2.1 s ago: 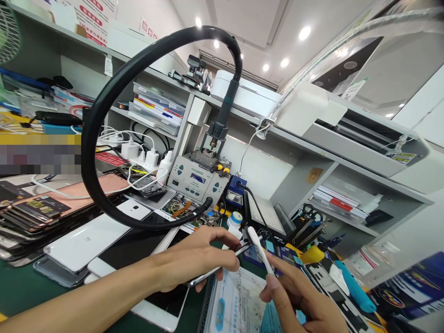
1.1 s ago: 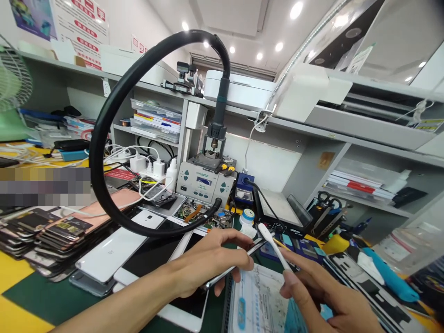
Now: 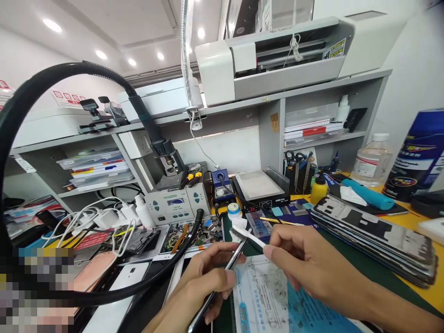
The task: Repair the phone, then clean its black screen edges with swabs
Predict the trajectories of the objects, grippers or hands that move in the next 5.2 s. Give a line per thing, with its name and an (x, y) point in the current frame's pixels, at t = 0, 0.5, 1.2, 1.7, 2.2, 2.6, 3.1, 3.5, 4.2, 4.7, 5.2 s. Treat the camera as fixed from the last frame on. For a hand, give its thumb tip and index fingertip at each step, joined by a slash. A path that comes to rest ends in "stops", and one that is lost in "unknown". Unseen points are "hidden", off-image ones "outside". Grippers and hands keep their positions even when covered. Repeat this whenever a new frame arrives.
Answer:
white toothbrush: (264, 245) (267, 248) (266, 247) (269, 254) (264, 261) (264, 260) (267, 251) (264, 274) (264, 267) (264, 261) (265, 252)
right hand: (262, 247)/(279, 268) (268, 248)/(284, 268) (265, 245)/(284, 267) (267, 249)/(273, 274) (263, 257)/(274, 285) (261, 259)/(283, 285) (261, 250)/(278, 273) (258, 275)/(278, 295) (258, 264)/(280, 295) (260, 259)/(282, 285) (261, 252)/(272, 278)

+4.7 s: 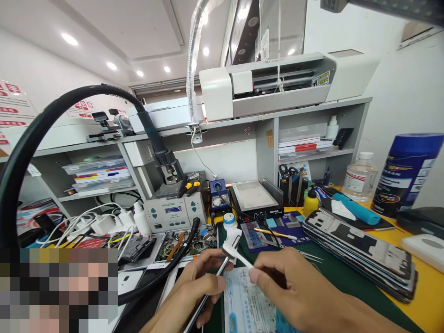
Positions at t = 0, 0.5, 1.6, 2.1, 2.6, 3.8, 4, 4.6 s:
white toothbrush: (253, 270) (255, 262) (252, 273) (251, 277) (252, 287) (251, 269) (251, 269) (251, 264)
right hand: (249, 268)/(268, 294) (250, 261)/(261, 287) (247, 272)/(268, 304) (245, 278)/(273, 304) (243, 292)/(264, 305) (243, 272)/(251, 297) (246, 266)/(249, 295) (242, 259)/(251, 292)

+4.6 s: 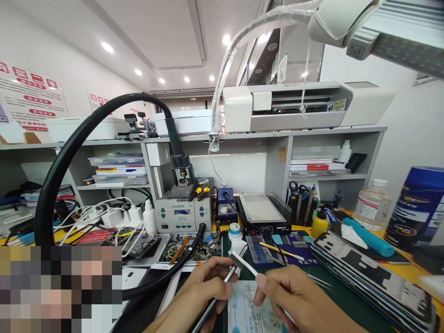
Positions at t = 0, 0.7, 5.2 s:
blue smartphone with black screen: (218, 294) (220, 295) (236, 276)
white toothbrush: (260, 277) (259, 290) hidden
left hand: (228, 287)/(233, 265) (228, 289)/(235, 268) (225, 304)/(234, 267)
right hand: (252, 270)/(257, 307) (249, 293)/(274, 323) unknown

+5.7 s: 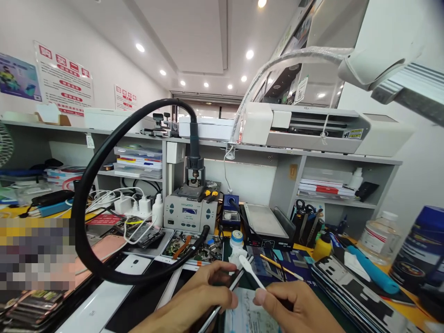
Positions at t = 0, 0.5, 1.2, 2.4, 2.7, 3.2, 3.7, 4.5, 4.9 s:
blue smartphone with black screen: (225, 298) (225, 301) (227, 303) (211, 286) (211, 285) (212, 286) (210, 285) (211, 286) (208, 272)
left hand: (231, 303)/(235, 271) (235, 303)/(237, 272) (235, 302)/(236, 269) (216, 259)/(235, 279) (211, 252)/(240, 272) (210, 250)/(248, 283) (209, 249)/(247, 286) (213, 247)/(245, 300) (216, 245)/(222, 256)
right hand: (251, 290)/(280, 321) (253, 286)/(270, 331) unknown

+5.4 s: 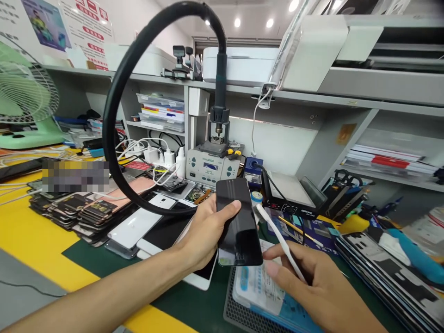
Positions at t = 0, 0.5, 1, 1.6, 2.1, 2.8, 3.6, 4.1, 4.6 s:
blue smartphone with black screen: (238, 223) (255, 230) (252, 227) (256, 228) (256, 227) (247, 217) (249, 219) stops
white toothbrush: (284, 247) (295, 258) (303, 252) (305, 260) (307, 256) (308, 249) (303, 245) (303, 242) (301, 241)
left hand: (244, 201)/(240, 200) (261, 224)/(262, 228) (259, 222)/(252, 259) (257, 224)/(257, 254) (265, 230)/(265, 247) (267, 237)/(270, 228) (272, 236)/(271, 235) (273, 233)/(274, 236) (273, 235)/(277, 237)
right hand: (262, 259)/(265, 273) (269, 259)/(288, 282) (281, 234)/(312, 271) (283, 247)/(314, 275) (281, 253)/(303, 273) (281, 256)/(296, 275) (280, 255)/(289, 272) (282, 248)/(298, 271) (279, 245)/(292, 268)

